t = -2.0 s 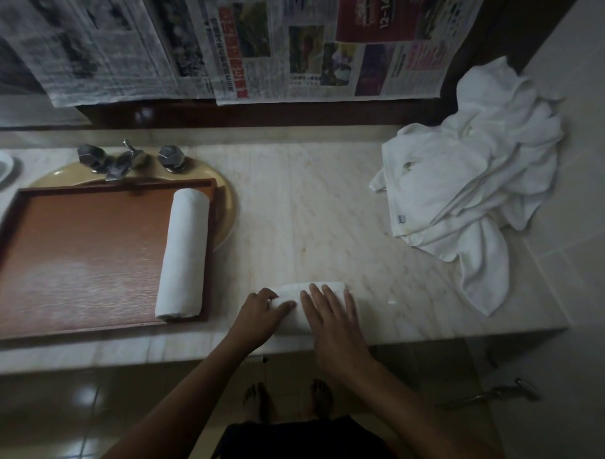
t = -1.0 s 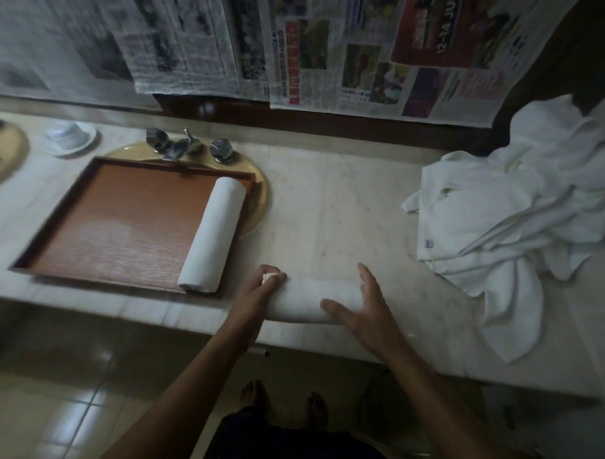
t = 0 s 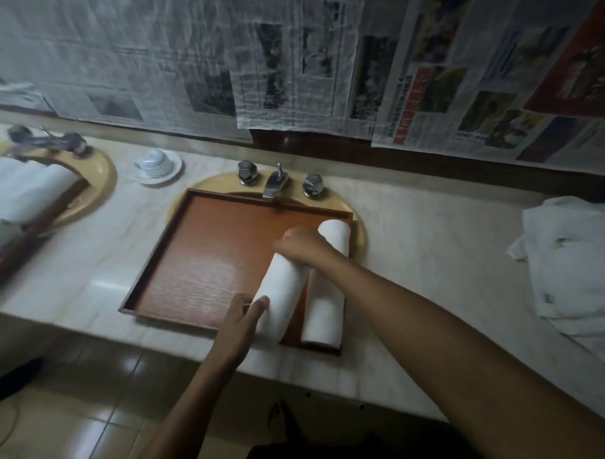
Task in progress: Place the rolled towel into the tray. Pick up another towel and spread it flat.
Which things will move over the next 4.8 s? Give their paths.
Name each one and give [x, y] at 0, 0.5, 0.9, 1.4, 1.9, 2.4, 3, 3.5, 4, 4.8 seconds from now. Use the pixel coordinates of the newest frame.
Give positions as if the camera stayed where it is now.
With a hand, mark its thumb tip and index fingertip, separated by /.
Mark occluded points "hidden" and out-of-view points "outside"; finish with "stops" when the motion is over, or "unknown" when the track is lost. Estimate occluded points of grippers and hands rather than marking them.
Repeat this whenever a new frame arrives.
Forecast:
white hand towel with small label: [569, 260] [569, 260] [569, 260] [569, 260] [569, 260] [569, 260] [569, 260] [587, 251] [581, 248] [491, 285]
left hand: [267, 298]/[262, 303] [295, 313]/[282, 309] [294, 305]/[289, 264] [295, 306]/[285, 263] [286, 283]/[275, 259] [373, 267]/[380, 257] [578, 268]/[596, 265] [577, 258]/[596, 255] [563, 266]/[584, 263] outside
right hand: [274, 245]/[282, 253] [281, 237]/[296, 239] [317, 288]/[344, 265] [320, 291]/[345, 268] [340, 294]/[354, 279] [446, 300]/[448, 287] outside outside outside [542, 354]/[530, 320]

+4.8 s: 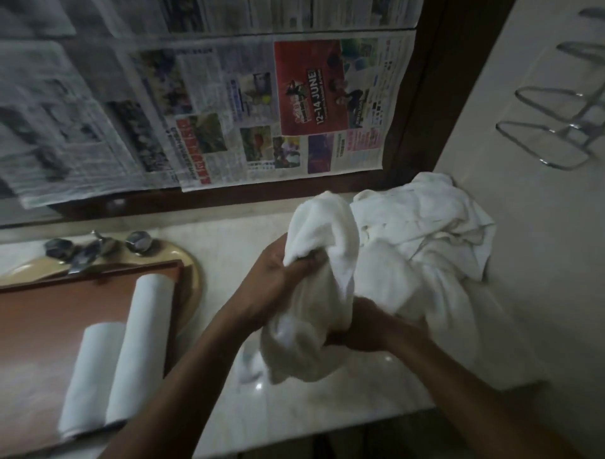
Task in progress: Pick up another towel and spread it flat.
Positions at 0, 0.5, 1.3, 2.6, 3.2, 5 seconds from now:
white hand towel with small label: [312, 289] outside [248, 432] [300, 396] [240, 398] outside
left hand: [322, 248]/[324, 240] [229, 413]/[242, 419] [153, 402]/[177, 375] [303, 412]/[272, 356] [206, 448]/[212, 426] outside
right hand: [317, 346]/[323, 314] outside/[249, 428] outside [317, 329]/[302, 334] outside outside

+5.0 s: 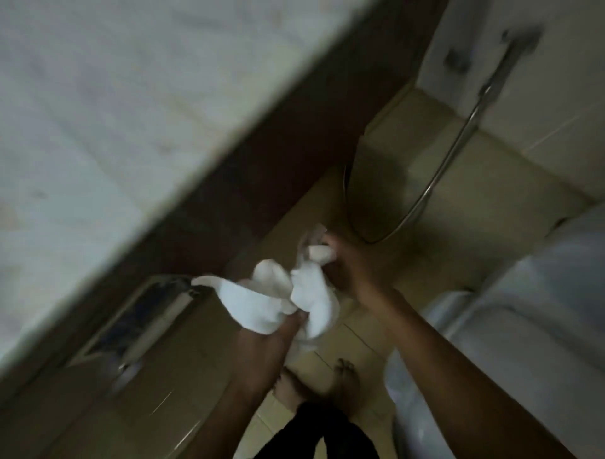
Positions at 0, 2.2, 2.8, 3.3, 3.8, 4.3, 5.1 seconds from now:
white hand towel with small label: [279, 298] [24, 125] [128, 167] [174, 211] [199, 171] [88, 57] [139, 115]

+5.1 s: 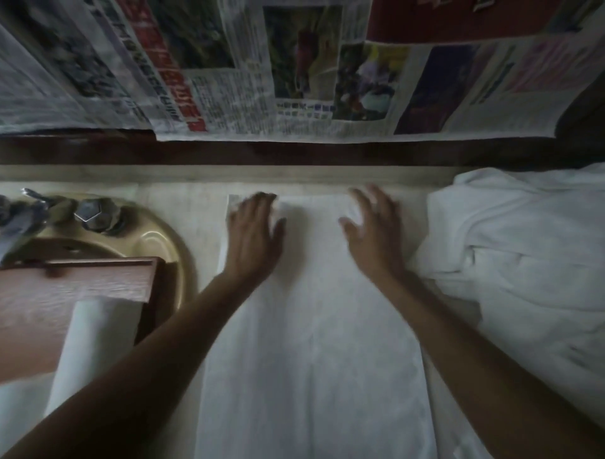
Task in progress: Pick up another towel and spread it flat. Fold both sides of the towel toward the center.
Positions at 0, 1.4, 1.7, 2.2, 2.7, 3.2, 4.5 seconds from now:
white hand towel with small label: [314, 326] [314, 326] [314, 326] [314, 326] [314, 326] [292, 365] [304, 368]
left hand: [281, 219]/[270, 199] outside/[270, 411] outside/[236, 431] outside outside/[370, 424] [427, 440]/[409, 427] [219, 413]/[224, 424]
right hand: [345, 220]/[356, 194] [323, 447]/[330, 400] outside/[371, 417] outside/[368, 455] [401, 292]/[404, 266] [392, 236]/[397, 230] [255, 231]/[262, 232]

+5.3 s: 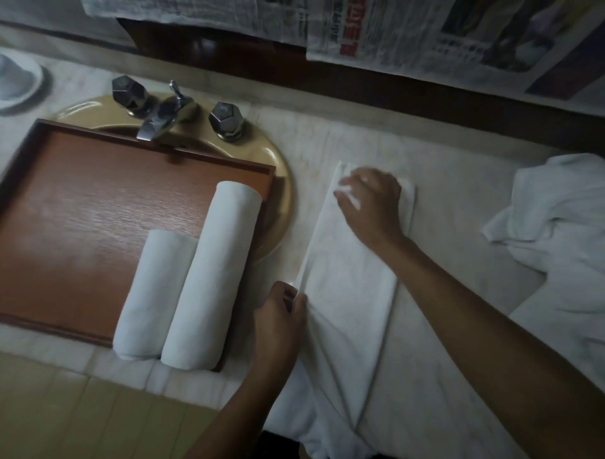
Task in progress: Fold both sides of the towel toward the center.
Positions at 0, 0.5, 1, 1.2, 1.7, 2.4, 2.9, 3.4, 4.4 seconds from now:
white hand towel with small label: [345, 298] [344, 288] [344, 288] [347, 280] [348, 278] [344, 291] [343, 294] [352, 290] [344, 310]
left hand: [301, 293]/[299, 299] [303, 294]/[298, 301] [301, 288]/[295, 298] [323, 304]/[316, 307] [295, 301]/[285, 312] [290, 347]/[293, 348] [289, 346]/[280, 353] [293, 392]/[283, 394] [278, 421]/[271, 445]
right hand: [340, 194]/[343, 184] [350, 191]/[347, 169] [335, 225]/[331, 208] [344, 209]/[337, 190] [347, 198]/[340, 180] [336, 238]/[333, 213] [323, 267]/[319, 241] [326, 282]/[316, 260] [326, 283]/[313, 259]

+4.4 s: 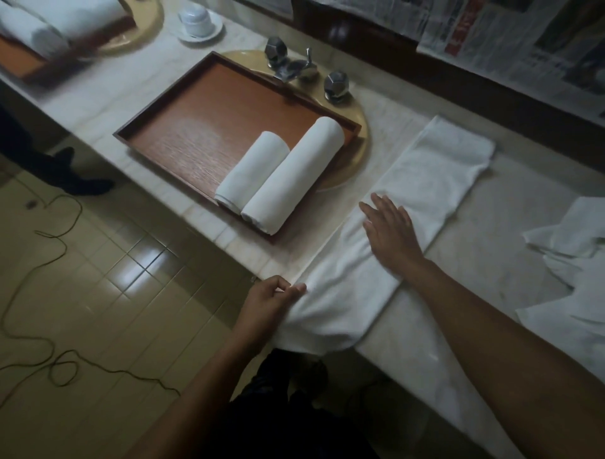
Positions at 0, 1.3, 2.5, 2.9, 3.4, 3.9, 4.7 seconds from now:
white hand towel with small label: [378, 241] [390, 235] [407, 212] [404, 213] [406, 211] [405, 215] [407, 236]
left hand: [303, 285]/[291, 302] [389, 270]/[400, 237] [389, 282]/[402, 247] [389, 283]/[404, 248] [384, 271]/[402, 247] [390, 273]/[403, 248] [328, 301]/[316, 301]
right hand: [370, 221]/[365, 205] [392, 194]/[397, 174] [386, 203]/[389, 186] [424, 156]/[431, 139] [383, 314]/[376, 296] [373, 316]/[378, 311] [384, 349]/[393, 340]

